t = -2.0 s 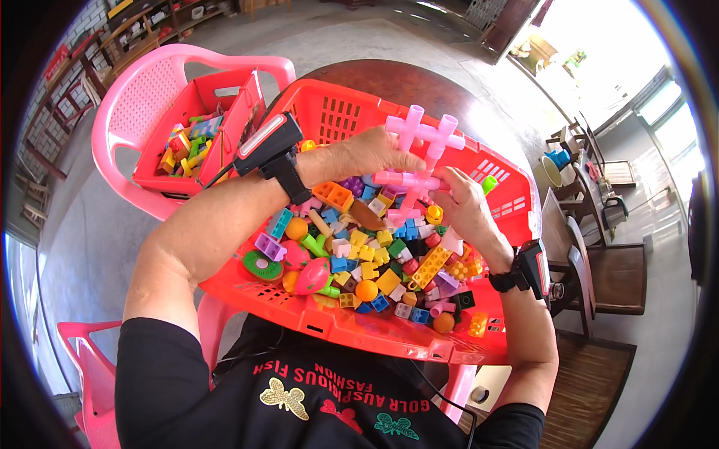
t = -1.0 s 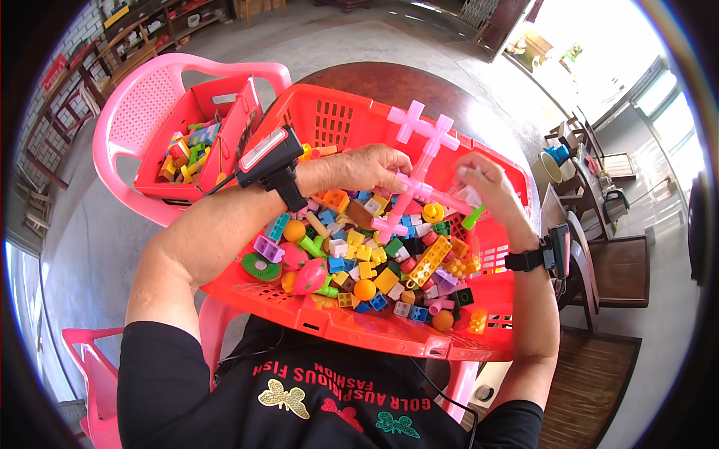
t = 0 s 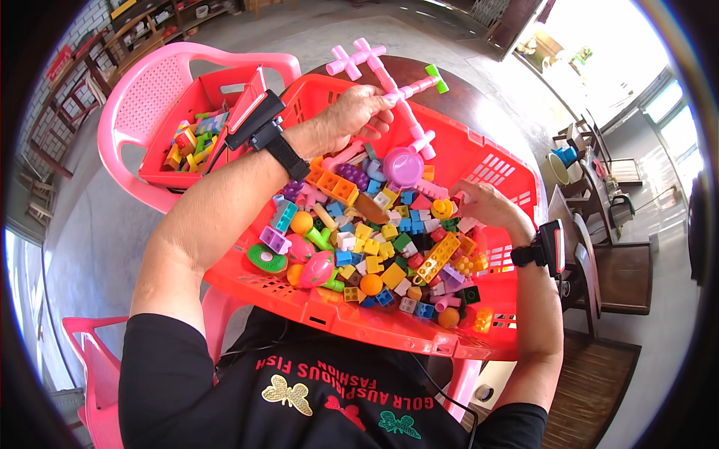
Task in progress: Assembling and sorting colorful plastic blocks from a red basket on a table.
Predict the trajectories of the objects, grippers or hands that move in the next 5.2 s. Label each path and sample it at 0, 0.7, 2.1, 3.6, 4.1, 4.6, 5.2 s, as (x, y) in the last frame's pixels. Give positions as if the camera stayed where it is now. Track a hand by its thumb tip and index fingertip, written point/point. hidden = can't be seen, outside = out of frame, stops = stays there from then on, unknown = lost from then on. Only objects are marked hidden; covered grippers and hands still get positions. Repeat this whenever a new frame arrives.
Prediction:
pink pipe-block assembly with green end: (395, 95) (226, 82) (234, 139) stops
white wipe: (470, 222) hidden (448, 217) (490, 218) (479, 232) (474, 237) (481, 234)
beige toy stick: hidden (337, 142) hidden (349, 134) stops
left hand: (391, 98)/(394, 106) (232, 73)/(237, 71) (297, 136)/(293, 132) (356, 144)/(344, 133) (356, 151)/(340, 138) (355, 150)/(340, 139) (342, 147)/(336, 140)
right hand: (463, 210)/(453, 195) (451, 211)/(443, 193) (439, 207)/(426, 189) (480, 199)/(480, 191) (458, 221)/(455, 210) (452, 225)/(450, 217) (458, 222)/(462, 215)

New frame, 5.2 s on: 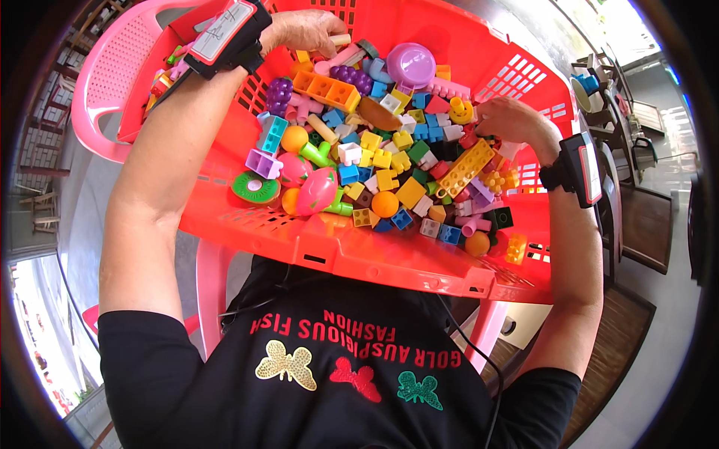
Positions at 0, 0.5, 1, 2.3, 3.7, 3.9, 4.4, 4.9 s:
white wipe: (508, 149) (503, 143) (501, 125) hidden hidden hidden hidden hidden
long orange block with yellow brick: (326, 91) (326, 91) (326, 91) (326, 91) (319, 66) (319, 68) (324, 93) (318, 34)
beige toy stick: (338, 40) (331, 50) (336, 54) hidden hidden (341, 137) (340, 126) (340, 126)
left hand: (336, 53)/(329, 47) (312, 71)/(322, 61) (320, 83)/(323, 72) (333, 147)/(327, 144) (329, 43)/(325, 33) (349, 53)/(345, 60) (309, 102)/(328, 78) (315, 38)/(315, 10)
right hand: (481, 133)/(485, 126) (479, 118)/(486, 111) (480, 100)/(487, 93) (473, 103)/(476, 91) (473, 118)/(474, 100) (472, 120)/(472, 101) (469, 123)/(465, 105) (441, 111)/(426, 98)

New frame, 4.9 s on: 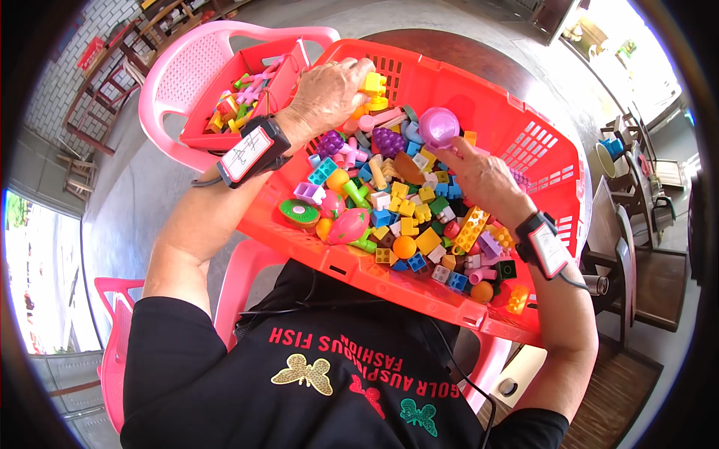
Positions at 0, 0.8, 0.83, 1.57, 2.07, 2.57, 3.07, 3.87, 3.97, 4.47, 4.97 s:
white wipe: hidden hidden hidden hidden hidden (467, 132) (499, 114) (489, 137) (491, 135) (513, 138) (471, 156)
purple toy cup: (439, 127) (450, 135) (449, 135) (455, 145) (470, 152) (465, 179) (469, 123) (472, 158) (472, 146) (473, 127) (462, 116)
long orange block with yellow brick: (368, 93) (383, 205) (384, 211) (378, 232) stops
left hand: (366, 96)/(368, 72) (383, 203)/(400, 185) (385, 208)/(400, 192) (445, 132)/(453, 127) (459, 162)/(471, 136) (482, 167)/(492, 163) (483, 147)/(478, 126) (456, 159)/(459, 132) (460, 155)/(458, 127) (479, 112)/(461, 114) (451, 128)/(462, 103)
right hand: (463, 171)/(452, 159) (477, 178)/(468, 160) (477, 179)/(467, 159) (484, 206)/(470, 175) (494, 143)/(493, 122) (458, 142)/(456, 118) (490, 112)/(479, 102) (478, 133)/(488, 148) (479, 133)/(486, 143) (496, 143)/(490, 126) (463, 162)/(459, 137)

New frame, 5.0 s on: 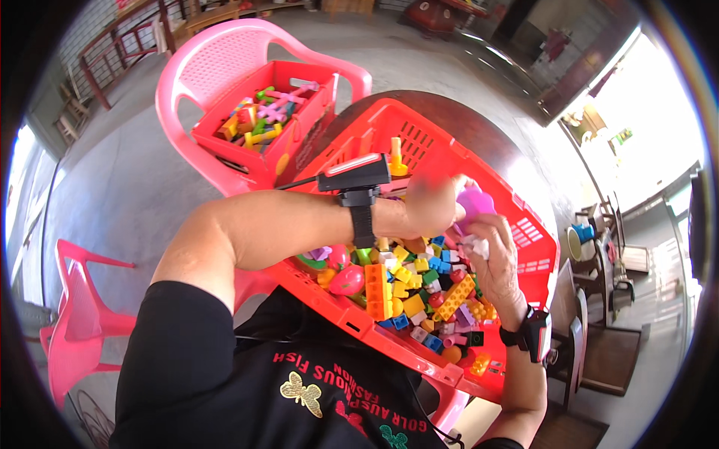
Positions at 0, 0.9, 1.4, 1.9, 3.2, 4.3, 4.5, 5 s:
white wipe: (476, 246) (494, 238) (495, 231) (472, 243) hidden (488, 245) (477, 251) (500, 229)
purple toy cup: (475, 207) (480, 259) (477, 237) (456, 252) (462, 258) (470, 252) (465, 258) (480, 235)
left hand: (463, 215)/(477, 194) (490, 231)/(498, 232) (489, 215)/(490, 220) (470, 223)/(465, 252) (471, 223)/(456, 271) (478, 229)/(476, 261) (475, 229)/(462, 278) (487, 228)/(492, 225)
right hand: (467, 248)/(471, 228) (486, 241)/(491, 212) (478, 242)/(494, 206) (471, 247)/(477, 219) (472, 246)/(475, 225) (487, 248)/(490, 209) (479, 246)/(476, 216) (486, 233)/(494, 216)

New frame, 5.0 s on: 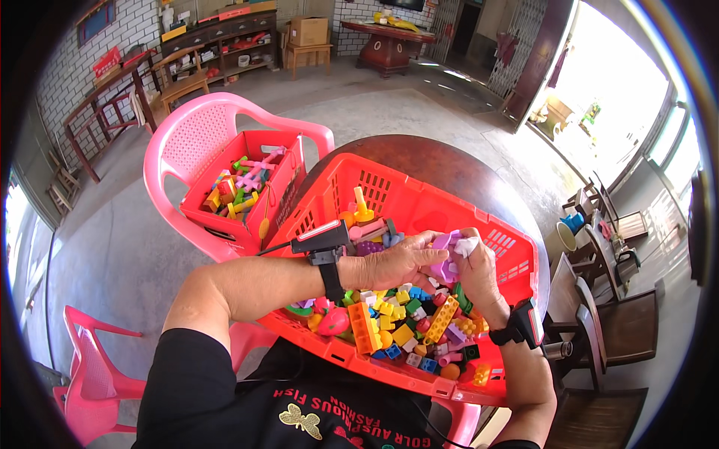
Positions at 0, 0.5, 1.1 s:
white wipe: (466, 246) (449, 262) (461, 250)
purple toy cup: (446, 257) (438, 276) (441, 265)
left hand: (446, 248)/(456, 244) (440, 246)/(447, 274) (451, 252)/(451, 242)

